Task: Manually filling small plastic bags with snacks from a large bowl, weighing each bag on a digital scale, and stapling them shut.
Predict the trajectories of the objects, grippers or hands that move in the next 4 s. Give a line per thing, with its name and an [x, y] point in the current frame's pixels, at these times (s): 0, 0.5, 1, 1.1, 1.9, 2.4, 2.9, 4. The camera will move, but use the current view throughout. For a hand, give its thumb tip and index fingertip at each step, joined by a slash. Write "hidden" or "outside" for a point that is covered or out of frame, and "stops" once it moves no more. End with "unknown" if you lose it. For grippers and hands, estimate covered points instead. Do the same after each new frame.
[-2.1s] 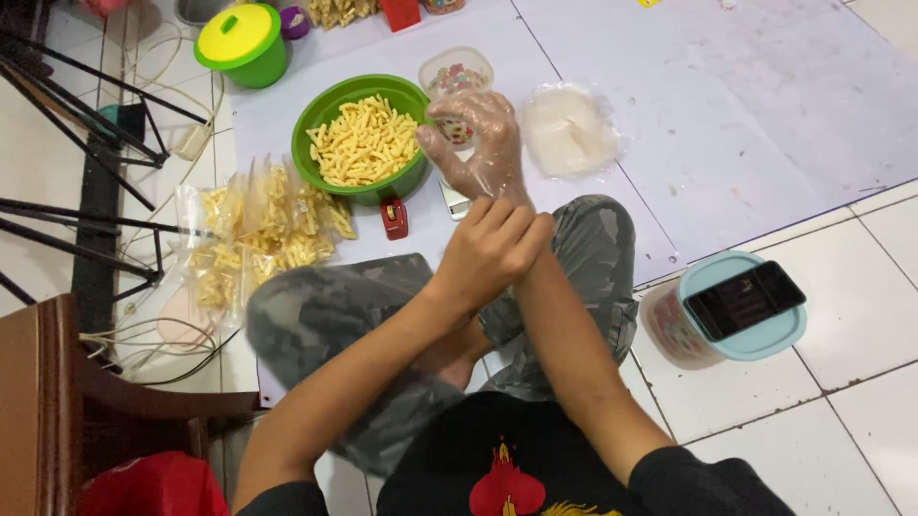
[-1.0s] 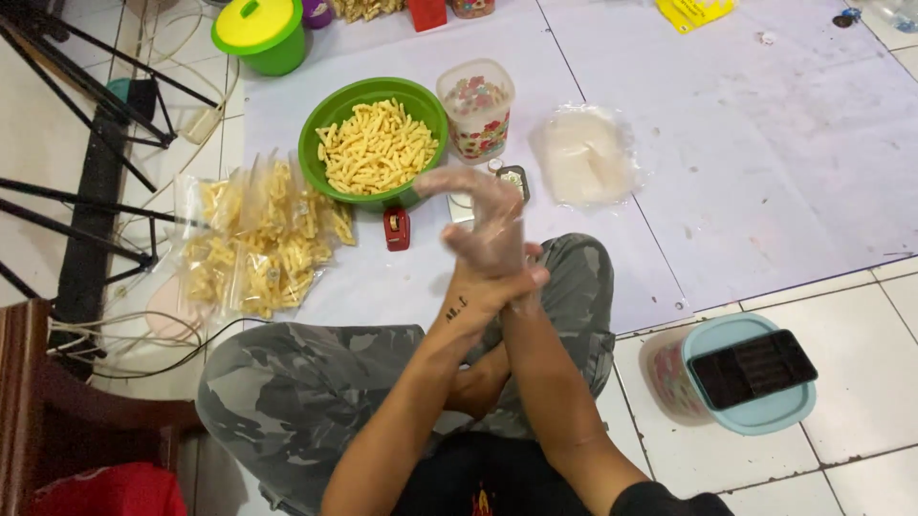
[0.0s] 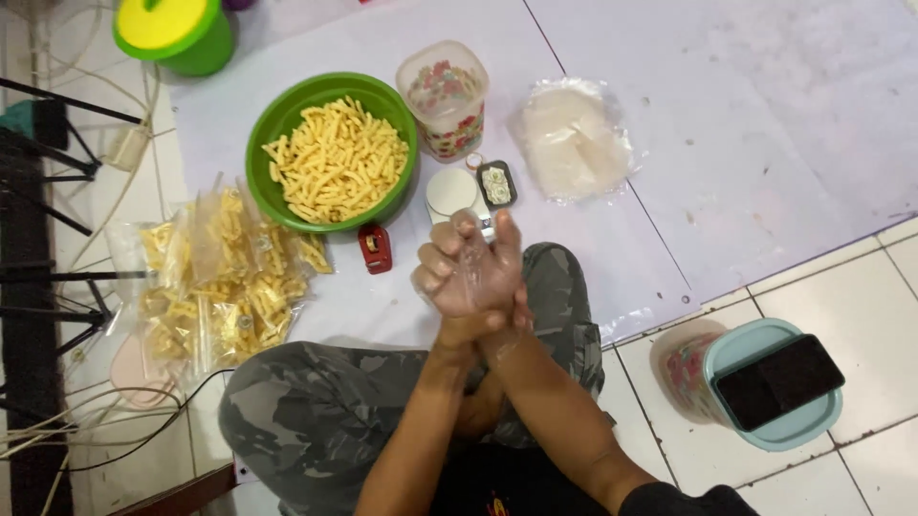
small clear plastic bag: hidden hidden hidden hidden hidden hidden [580, 101] [448, 166]
left hand: [501, 323]/[505, 275] [506, 375]/[487, 362] [529, 296]/[480, 316] [538, 267]/[490, 282] [445, 256]/[445, 257] [435, 268]/[442, 269] [436, 263]/[439, 268] [386, 157]/[422, 151]
right hand: [508, 217]/[472, 228] [489, 261]/[364, 213] [535, 231]/[523, 267] [535, 216]/[529, 250] [571, 116]/[600, 98] [577, 113]/[580, 98] [556, 114]/[577, 94] [485, 142]/[469, 167]

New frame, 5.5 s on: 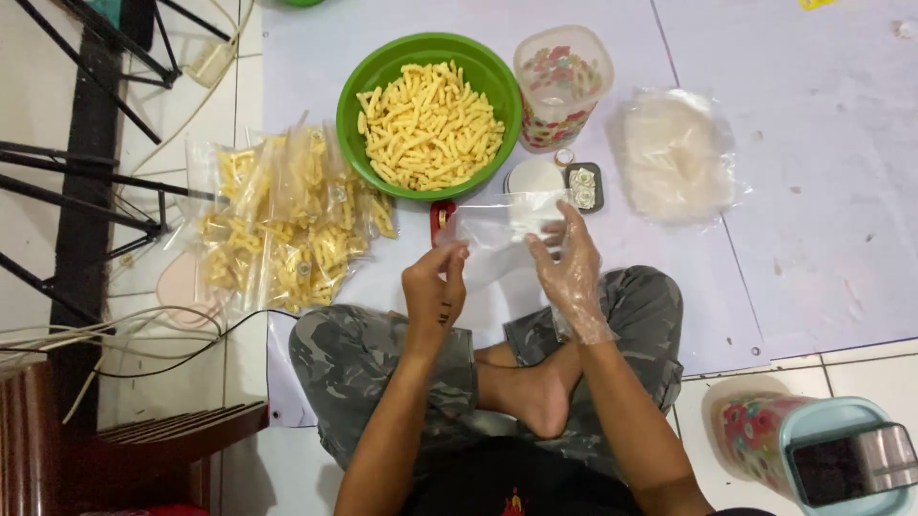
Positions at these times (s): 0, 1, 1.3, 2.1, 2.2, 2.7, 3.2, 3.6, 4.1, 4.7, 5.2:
small clear plastic bag: [502, 232] [489, 254] [497, 260] [498, 312] [497, 322] [500, 292] [505, 283] [513, 315] [473, 292] [458, 312] [364, 137]
left hand: [461, 249]/[467, 244] [469, 257]/[472, 262] [494, 265]/[487, 279] [499, 287]/[478, 231] [488, 281]/[493, 280] [489, 247]/[493, 252] [481, 234]/[485, 243] [510, 280]/[505, 286] [477, 296]/[454, 266] [434, 332]/[447, 298] [338, 155]/[344, 118]
right hand: [528, 236]/[561, 203] [505, 260]/[513, 234] [493, 255]/[503, 243] [513, 286]/[507, 285] [513, 279]/[511, 276] [530, 253]/[533, 263] [563, 257]/[532, 224] [524, 306]/[515, 303] [482, 302]/[496, 334] [471, 315]/[492, 357] [471, 168]/[469, 171]

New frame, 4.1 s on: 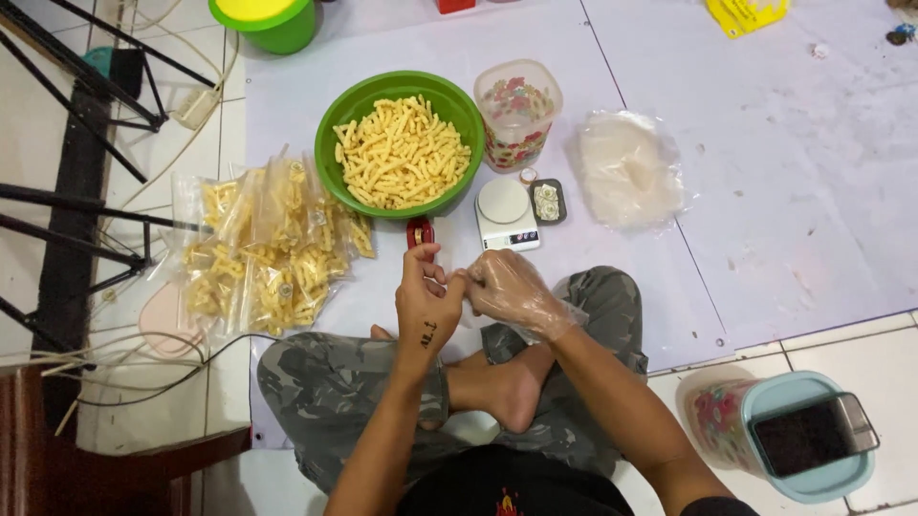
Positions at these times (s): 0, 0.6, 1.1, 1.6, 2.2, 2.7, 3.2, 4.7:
small clear plastic bag: [456, 272] [443, 296] [353, 138] [367, 96] [361, 128] [354, 134] [391, 124] [407, 152]
few yellow snack sticks: hidden hidden hidden hidden [400, 125] [414, 130] [411, 118] [406, 151]
left hand: [459, 276]/[437, 251] [421, 317]/[432, 284] [328, 154]/[334, 120] [343, 94]/[352, 81] [337, 128]/[347, 111] [334, 137]/[341, 119] [370, 130]/[368, 107] [383, 161]/[372, 136]
right hand: [465, 281]/[478, 308] [455, 297]/[476, 335] [450, 169]/[448, 173] [449, 157]/[454, 154] [404, 126]/[399, 128] [422, 137]/[430, 133] [425, 124]/[454, 128] [358, 85]/[350, 90]

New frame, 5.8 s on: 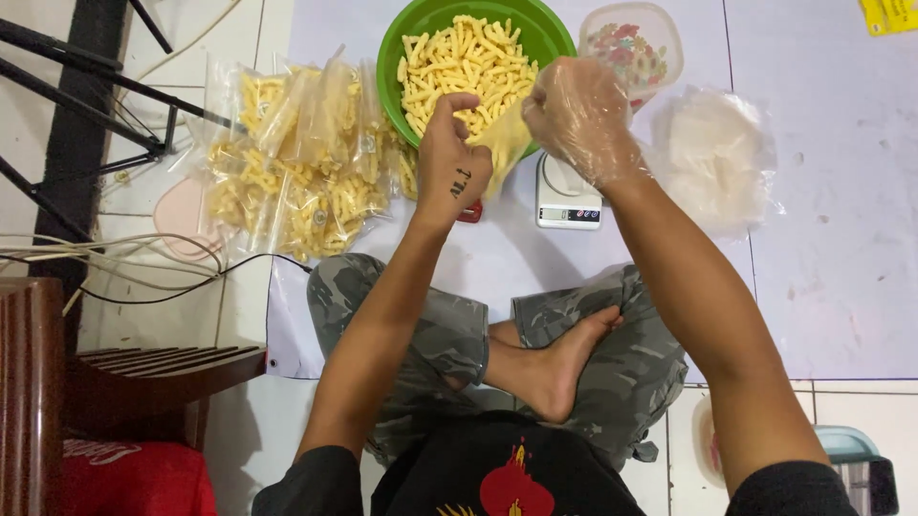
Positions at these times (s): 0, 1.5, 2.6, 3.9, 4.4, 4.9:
small clear plastic bag: [505, 143] [414, 205] [415, 196] [425, 209] [445, 135] [498, 54]
few yellow snack sticks: [502, 149] [418, 203] [410, 199] [419, 209] [433, 137] [491, 58]
handful of yellow snack sticks: hidden hidden hidden hidden [478, 134] [566, 52]
left hand: [471, 155]/[476, 105] [405, 214]/[403, 215] [396, 210]/[393, 205] [398, 212]/[394, 208] [409, 103]/[402, 120] [463, 63]/[465, 63]
right hand: [544, 105]/[554, 111] [472, 117]/[467, 114] [495, 122]/[505, 117] [471, 133]/[472, 135] [469, 147]/[485, 134] [557, 64]/[562, 75]

